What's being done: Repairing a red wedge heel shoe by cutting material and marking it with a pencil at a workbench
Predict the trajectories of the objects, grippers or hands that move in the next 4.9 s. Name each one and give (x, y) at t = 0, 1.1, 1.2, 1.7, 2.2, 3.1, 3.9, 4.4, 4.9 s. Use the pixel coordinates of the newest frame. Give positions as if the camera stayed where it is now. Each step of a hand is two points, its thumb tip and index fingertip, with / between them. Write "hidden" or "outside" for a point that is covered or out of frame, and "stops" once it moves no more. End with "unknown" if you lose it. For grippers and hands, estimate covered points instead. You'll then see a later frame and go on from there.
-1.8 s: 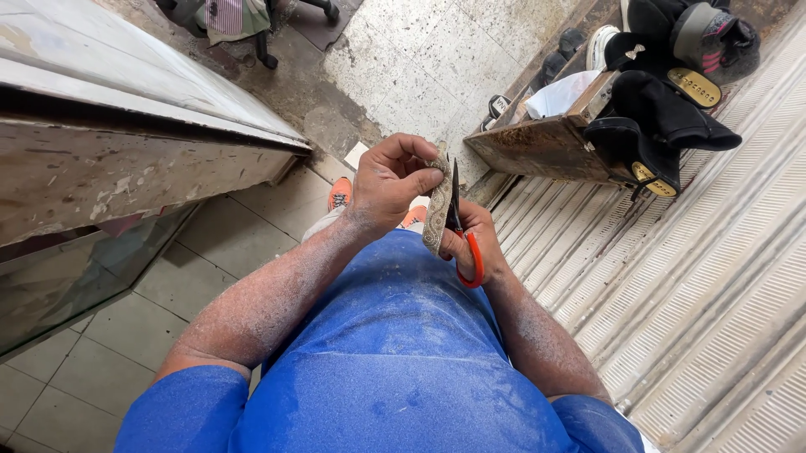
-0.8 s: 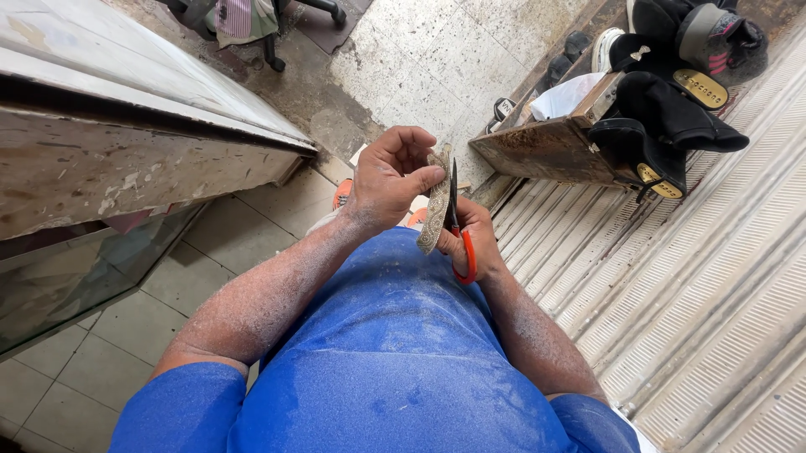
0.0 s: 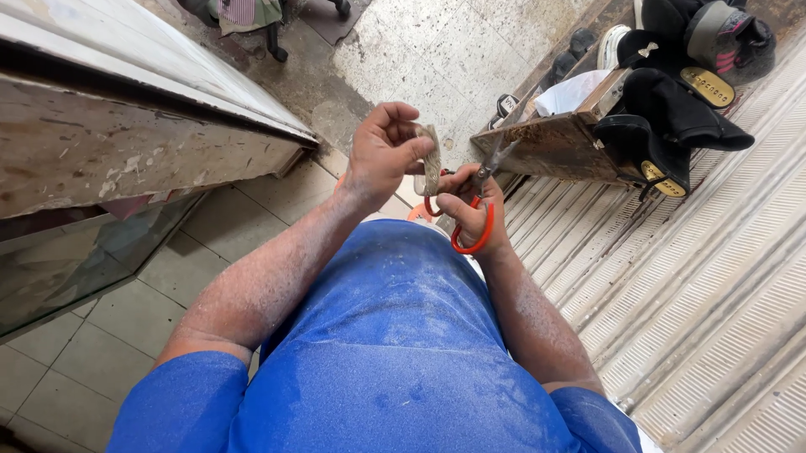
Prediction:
orange-handled scissors: (479, 182) (471, 180) (467, 183) (442, 162) (442, 149) (456, 137) (368, 232) (319, 232) (218, 306)
beige woven strip: (429, 161) (401, 165) (393, 166) (342, 139) (340, 109) (390, 167) (280, 241) (305, 232) (229, 302)
left hand: (435, 142)/(419, 117) (408, 158)/(388, 144) (396, 159)/(379, 145) (335, 129)/(319, 119) (333, 105)/(316, 82) (342, 203)/(338, 208) (236, 287)/(212, 282) (259, 295)/(233, 274) (174, 379)/(160, 388)
right hand: (436, 197)/(453, 178) (440, 198)/(457, 180) (438, 202)/(453, 183) (405, 179)/(422, 158) (400, 165)/(417, 141) (410, 162)/(420, 149) (328, 272)/(329, 248) (262, 289)/(268, 269) (167, 364)/(155, 356)

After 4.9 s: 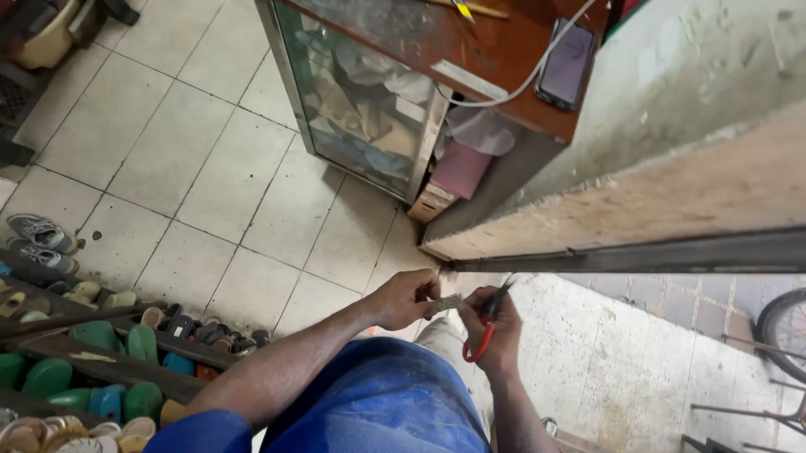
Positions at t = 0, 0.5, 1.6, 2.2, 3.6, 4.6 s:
orange-handled scissors: (487, 317) (404, 164) outside stops
beige woven strip: (447, 303) (347, 214) outside outside stops
left hand: (439, 309)/(433, 302) (327, 201)/(338, 202) outside outside outside outside
right hand: (460, 305)/(475, 299) (386, 158)/(385, 113) outside outside unknown

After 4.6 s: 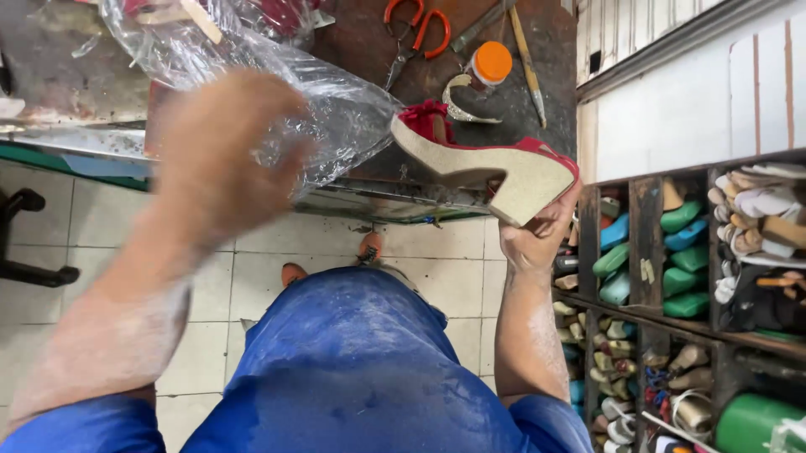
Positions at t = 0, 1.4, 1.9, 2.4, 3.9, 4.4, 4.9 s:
clear plastic bag: (283, 88) (183, 37) (240, 114) (319, 127) (35, 75) (24, 80) outside
red wedge heel shoe: (491, 164) (379, 70) stops
red wedge heel shoe: (239, 18) (239, 18) (217, 11) (250, 17) hidden (253, 51) (255, 10)
left hand: (300, 136)/(295, 97) (260, 139)/(256, 129) (269, 232)/(279, 216) (213, 105)/(220, 49) outside outside (84, 120)/(76, 63)
right hand: (510, 233)/(567, 163) (247, 142)/(246, 143) (210, 97)/(214, 68) (282, 102)/(281, 50) unknown

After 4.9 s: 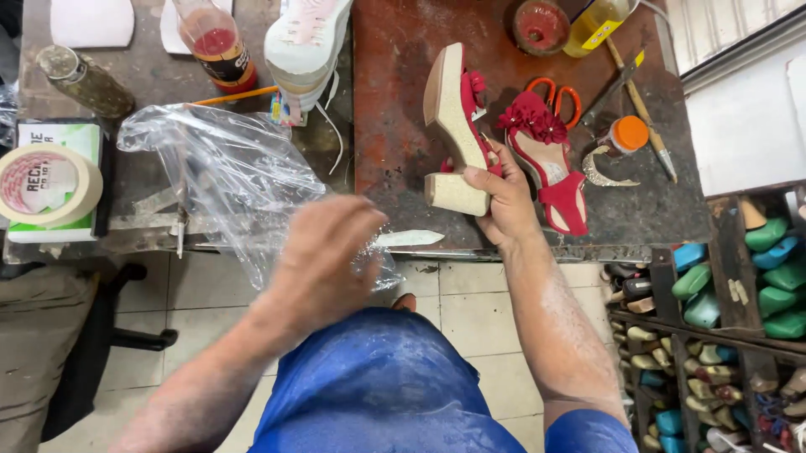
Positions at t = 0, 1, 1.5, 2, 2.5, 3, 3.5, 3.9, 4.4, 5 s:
beige woven strip: (592, 174) (592, 174) (592, 174) (592, 174) (592, 174) (592, 174) (592, 174) (592, 174) (592, 174) (573, 204)
clear plastic bag: (239, 182) (239, 182) (236, 220) (225, 188) (224, 180) stops
red wedge heel shoe: (545, 161) (545, 161) (545, 161) (545, 161) (570, 172) (579, 180) (515, 203) (485, 196) (505, 196) (492, 193)
red wedge heel shoe: (460, 132) (417, 136) (388, 109) (382, 105) stops
left hand: (364, 247)/(369, 206) (382, 176)/(355, 117) (347, 136)/(324, 103) (321, 210)/(297, 177) (294, 163)/(244, 134) (470, 236)/(469, 202) (514, 254)/(509, 187) (464, 231)/(478, 180) (463, 217)/(487, 184) (448, 194)/(466, 179)
right hand: (463, 173)/(476, 144) (427, 265)/(444, 220) (355, 234)/(359, 251) (372, 219)/(365, 211) (576, 225)/(607, 208) (609, 229)/(630, 213) (501, 316)/(514, 313) (544, 255)/(556, 244) (543, 234)/(550, 224) (583, 204)/(591, 194)

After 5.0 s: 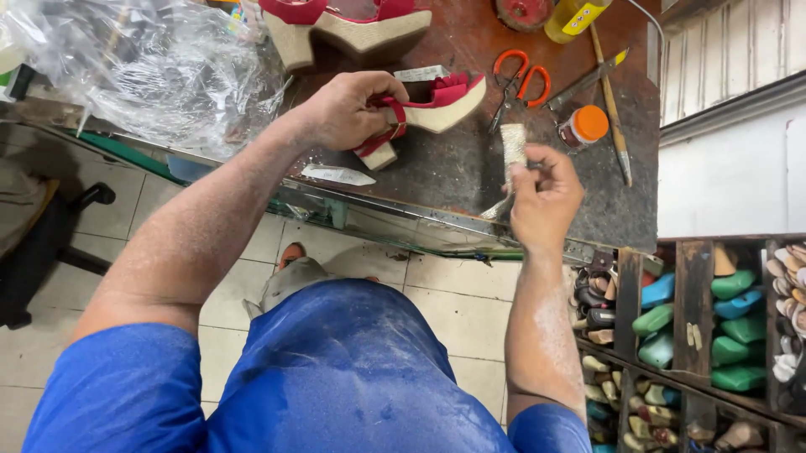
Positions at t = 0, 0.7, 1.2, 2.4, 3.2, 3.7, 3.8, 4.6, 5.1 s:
beige woven strip: (513, 166) (419, 150) (408, 157) (402, 159) (404, 162) (404, 158) (404, 159) (405, 158) (407, 182)
left hand: (377, 115)/(401, 107) (404, 120)/(400, 117) (387, 113)/(393, 100) (400, 98)/(385, 112) (376, 96)/(385, 109) (386, 104)/(393, 109) (398, 111)/(403, 105) (405, 115)/(399, 107) (413, 111)/(408, 87)
right hand: (518, 162)/(526, 152) (419, 149)/(432, 142) (414, 142)/(423, 142) (411, 138)/(416, 140) (412, 138)/(409, 147) (413, 134)/(411, 140) (414, 134)/(415, 137) (407, 149)/(419, 141) (414, 148)/(422, 138)

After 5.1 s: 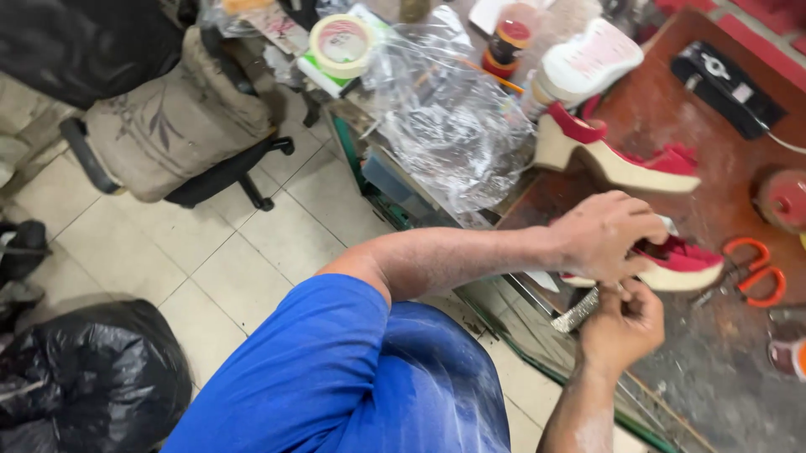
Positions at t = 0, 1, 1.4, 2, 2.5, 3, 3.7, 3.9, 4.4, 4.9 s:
beige woven strip: (583, 306) (579, 308) (574, 307) (578, 303) (572, 312) (575, 306) (593, 295) (602, 296) (600, 287) (602, 285)
clear plastic bag: (447, 120) (447, 120) (489, 117) (464, 127) stops
yellow-orange pencil: (506, 84) (506, 84) (506, 84) (506, 84) (506, 84) (506, 86) (406, 35) (420, 46) (521, 86) (611, 157)
left hand: (646, 263)/(654, 242) (385, 102)/(370, 61) (461, 139)/(486, 127) (439, 105)/(424, 102) (400, 91)/(393, 81) (432, 53)/(437, 58) (359, 45)/(352, 43) (325, 81)/(337, 83) (477, 122)/(486, 127) (539, 180)/(540, 177)
right hand: (609, 282)/(627, 281) (620, 291)/(635, 289) (609, 291)/(622, 291) (610, 296)/(621, 292) (611, 293)/(623, 294) (605, 294)/(619, 293) (608, 298)/(610, 292) (613, 302)/(608, 291) (612, 287)/(613, 277) (601, 277)/(615, 272)

